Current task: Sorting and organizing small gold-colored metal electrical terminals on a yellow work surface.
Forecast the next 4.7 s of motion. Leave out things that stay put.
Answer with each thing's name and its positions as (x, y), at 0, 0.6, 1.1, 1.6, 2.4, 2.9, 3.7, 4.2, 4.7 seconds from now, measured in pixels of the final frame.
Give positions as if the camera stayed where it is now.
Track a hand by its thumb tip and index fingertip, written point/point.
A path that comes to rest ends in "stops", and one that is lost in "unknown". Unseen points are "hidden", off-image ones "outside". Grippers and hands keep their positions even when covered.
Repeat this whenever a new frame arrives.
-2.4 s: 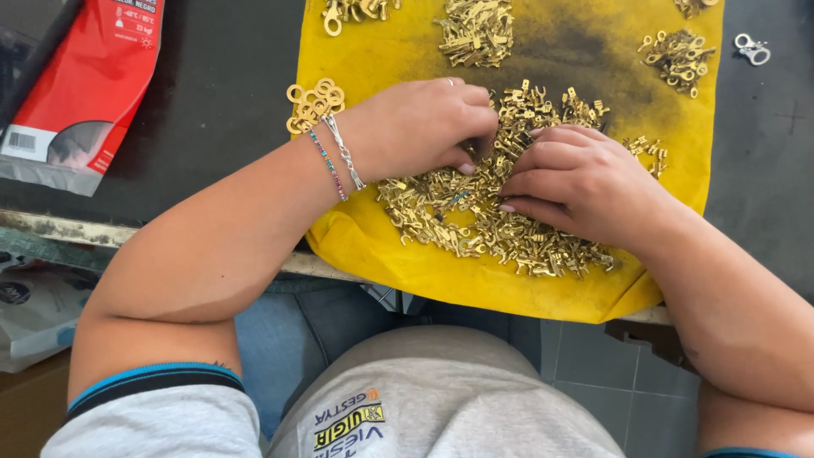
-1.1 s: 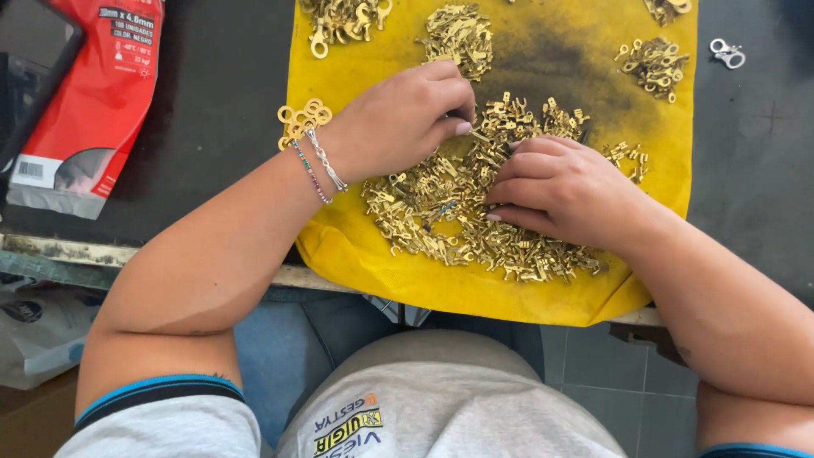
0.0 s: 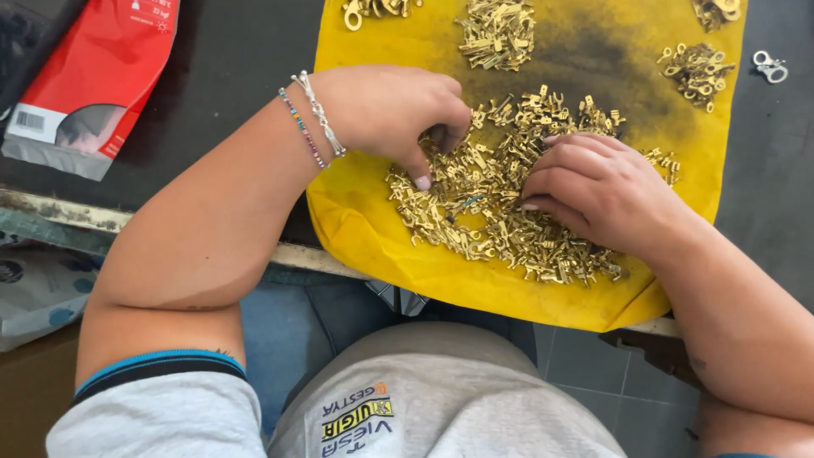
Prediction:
left hand: (426, 188)/(442, 146) (521, 204)/(513, 162) (550, 180)/(542, 161) (501, 38)/(494, 33) (508, 177)/(524, 146) (507, 137)/(510, 132) (495, 175)/(530, 141) (501, 136)/(500, 127) (465, 175)/(458, 150)
right hand: (526, 202)/(524, 188) (540, 170)/(548, 161) (561, 143)/(569, 141) (552, 145)/(552, 128) (552, 187)/(544, 179) (540, 183)/(536, 151) (540, 228)/(534, 185) (528, 218)/(527, 191) (527, 254)/(527, 214)

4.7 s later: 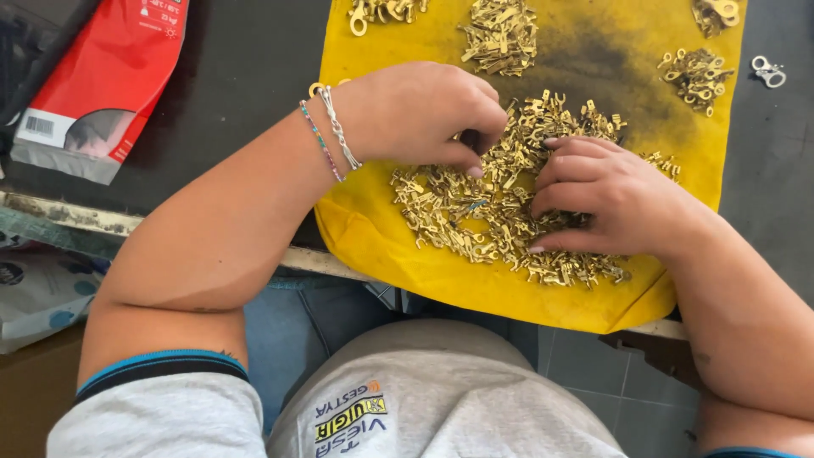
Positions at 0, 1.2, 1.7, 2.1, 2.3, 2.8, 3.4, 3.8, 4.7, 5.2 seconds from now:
small gold metal terminal: hidden hidden hidden hidden hidden hidden hidden (521, 201) (534, 119) hidden
left hand: (472, 177)/(465, 152) (470, 158)/(463, 156) (487, 31)/(471, 32) (493, 122)/(495, 110) (437, 243)/(469, 223) (413, 241)/(444, 225) (462, 234)/(472, 223) (472, 230)/(474, 232) (528, 121)/(527, 124) (497, 31)/(483, 27)
right hand: (534, 256)/(533, 215) (533, 251)/(534, 213) (531, 250)/(532, 212) (529, 247)/(526, 216) (513, 277)/(492, 242) (492, 263)/(486, 254) (517, 247)/(512, 238) (533, 213)/(530, 207) (558, 147)/(563, 128) (533, 180)/(538, 165)

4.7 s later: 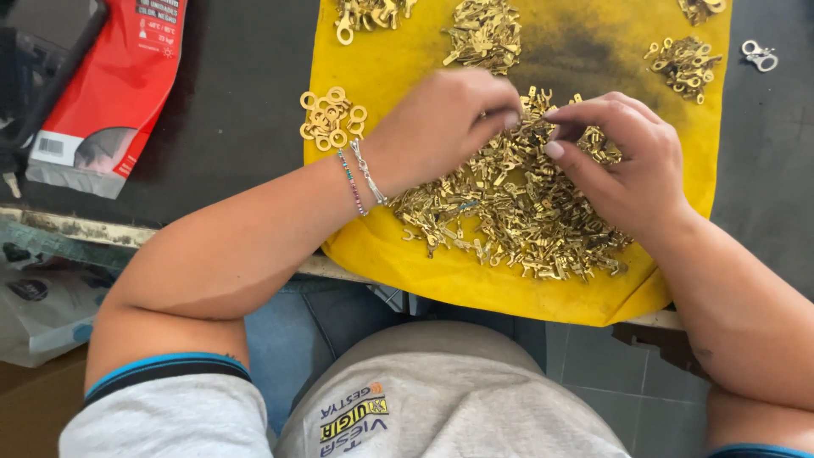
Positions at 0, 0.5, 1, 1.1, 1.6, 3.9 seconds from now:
left hand: (515, 119)/(514, 123) (481, 35)/(468, 31) (513, 73)/(526, 57) (503, 44)/(477, 61) (468, 54)/(464, 57) (492, 246)/(496, 237)
right hand: (546, 143)/(549, 124) (523, 177)/(527, 162) (492, 243)/(478, 223) (489, 241)/(475, 223) (492, 245)/(484, 227) (629, 78)/(639, 62)

